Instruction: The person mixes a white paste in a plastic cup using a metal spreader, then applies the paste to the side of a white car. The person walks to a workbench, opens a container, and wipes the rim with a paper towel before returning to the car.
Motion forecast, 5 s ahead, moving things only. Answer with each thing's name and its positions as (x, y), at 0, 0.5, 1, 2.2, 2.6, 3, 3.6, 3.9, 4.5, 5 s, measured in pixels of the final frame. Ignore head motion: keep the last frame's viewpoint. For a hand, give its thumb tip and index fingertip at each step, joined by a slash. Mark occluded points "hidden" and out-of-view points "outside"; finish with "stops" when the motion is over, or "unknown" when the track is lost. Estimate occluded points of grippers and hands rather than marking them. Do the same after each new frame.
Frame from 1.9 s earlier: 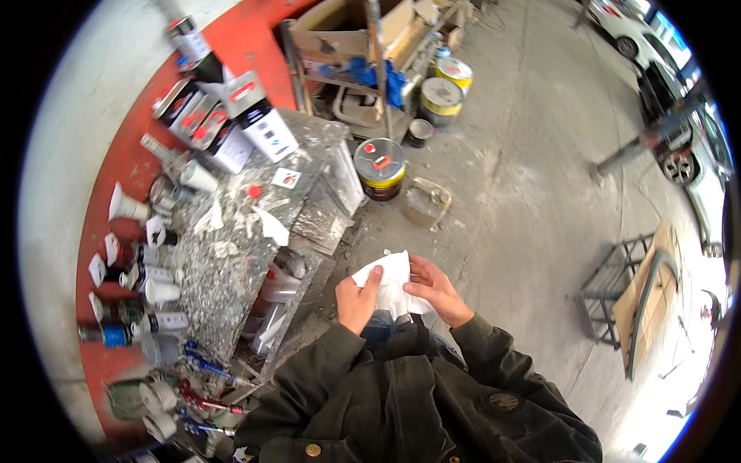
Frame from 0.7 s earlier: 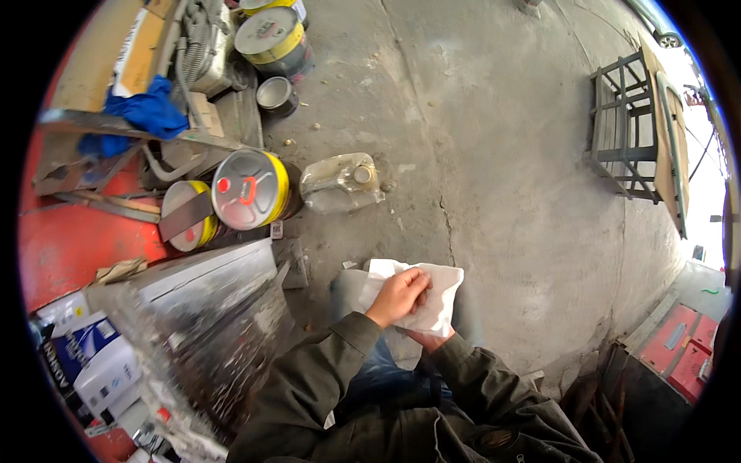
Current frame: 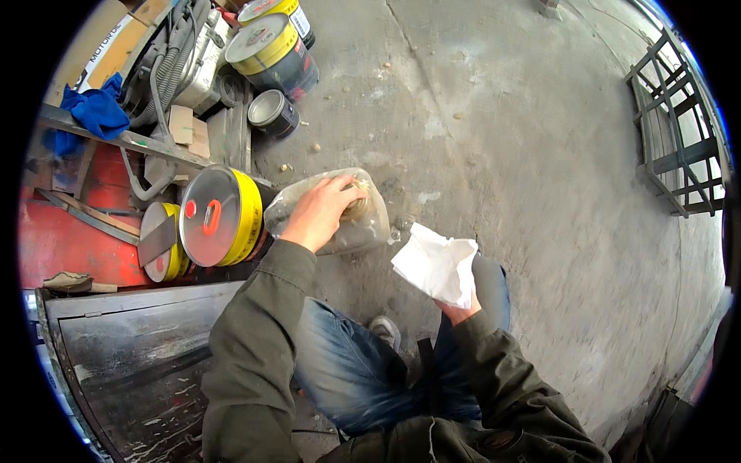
white paper towel: (438, 265) (439, 269) (438, 274) (436, 263) (332, 204) (449, 189) (460, 196) (472, 202) (459, 197) (449, 191)
translucent plastic jug: (336, 214) (336, 214) (336, 214) (336, 214) (316, 211) (377, 206) (379, 202) (383, 203) (375, 201) (370, 201)
round yellowish jug cap: (354, 194) (353, 190) (352, 189) (348, 185) (277, 196) (422, 173) (437, 178) (458, 186) (439, 178) (419, 172)
left hand: (341, 210)/(362, 193) (358, 196)/(339, 181) (357, 199)/(338, 182) (344, 198)/(331, 179) (290, 195)/(272, 191) (435, 183)/(413, 160) (452, 190)/(435, 163) (466, 194)/(454, 169) (453, 188)/(436, 163) (432, 180)/(412, 156)
right hand: (462, 249)/(438, 241) (459, 254)/(440, 247) (454, 260)/(435, 252) (456, 244)/(434, 237) (331, 199)/(329, 189) (464, 181)/(459, 193) (477, 188)/(469, 199) (488, 194)/(477, 206) (479, 188)/(469, 203) (465, 182)/(459, 197)

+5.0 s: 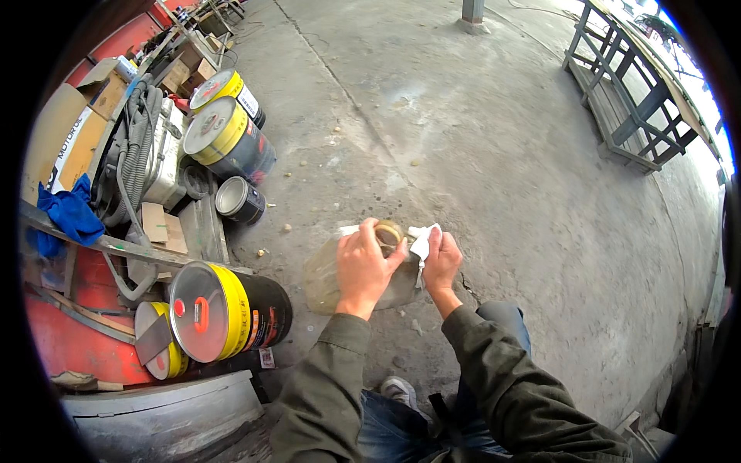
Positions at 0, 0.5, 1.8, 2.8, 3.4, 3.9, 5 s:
white paper towel: (421, 243) (330, 272) (456, 254) (459, 262) (475, 313) (645, 358) hidden
translucent plastic jug: (350, 271) (303, 288) (333, 287) (333, 287) (333, 287) (333, 287) hidden
round yellowish jug cap: (388, 234) (263, 264) (329, 266) (334, 266) (335, 264) hidden hidden
left hand: (402, 240)/(376, 222) (280, 263)/(259, 260) (338, 276)/(317, 263) (329, 288)/(329, 260) (334, 284)/(318, 261) (345, 320)/(353, 313) unknown
right hand: (435, 231)/(433, 246) (335, 253)/(340, 257) (461, 240)/(449, 235) (465, 245)/(454, 242) (482, 287)/(462, 283) (655, 331)/(641, 319) unknown

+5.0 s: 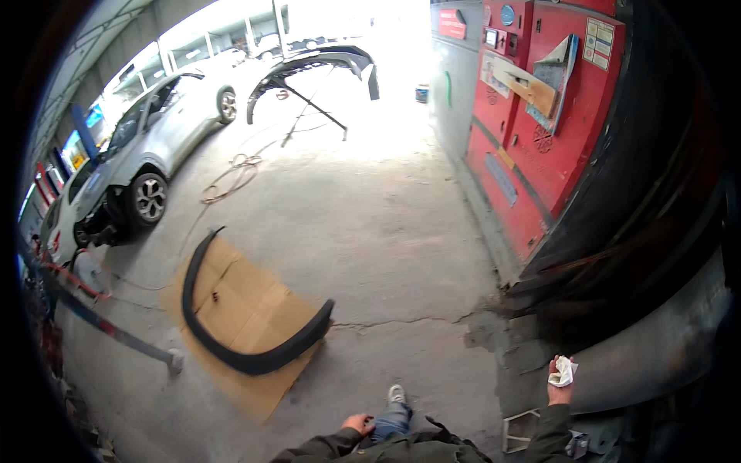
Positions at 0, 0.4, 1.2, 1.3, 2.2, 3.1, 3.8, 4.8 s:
white paper towel: (562, 372) (559, 325) (478, 135) (481, 128) (435, 81) (421, 64) (436, 66) (446, 63)
left hand: (373, 426)/(370, 418) (406, 284)/(405, 277) (378, 221)/(377, 227) (378, 196)/(377, 200) (387, 137)/(386, 139) (398, 85)/(397, 87) (385, 80)/(385, 81) (405, 71)/(404, 72)
right hand: (572, 366)/(570, 356) (569, 322)/(568, 314) (482, 130)/(480, 129) (485, 124)/(482, 122) (436, 79)/(435, 78) (422, 63)/(421, 62) (438, 65)/(437, 64) (448, 62)/(449, 63)

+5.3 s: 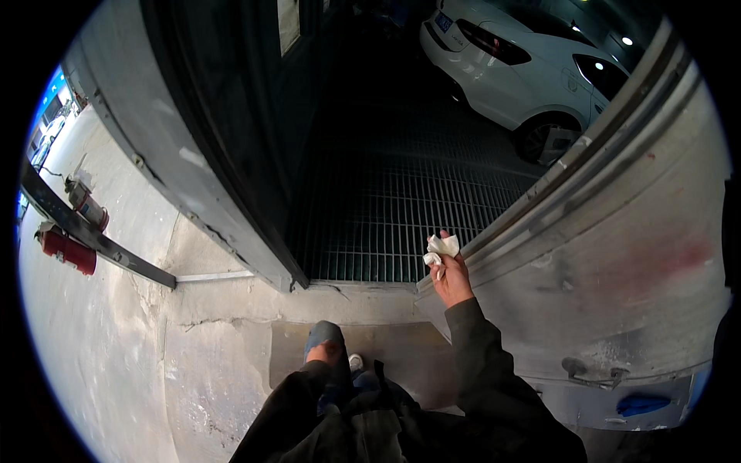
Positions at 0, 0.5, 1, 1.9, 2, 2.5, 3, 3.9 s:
white paper towel: (440, 250) (460, 153) (528, 103) (558, 127) (561, 129) (573, 139) hidden hidden
left hand: (336, 352)/(334, 348) (364, 279)/(364, 277) (289, 231)/(284, 234) (378, 145)/(375, 149) (377, 145)/(372, 148) (375, 143)/(372, 145) (367, 165)/(365, 168) (397, 105)/(399, 114)
right hand: (440, 252)/(442, 236) (466, 145)/(461, 146) (531, 96)/(532, 97) (580, 119)/(580, 121) (581, 122)/(581, 123) (577, 132)/(575, 133) (568, 175)/(567, 177) (519, 187)/(517, 190)

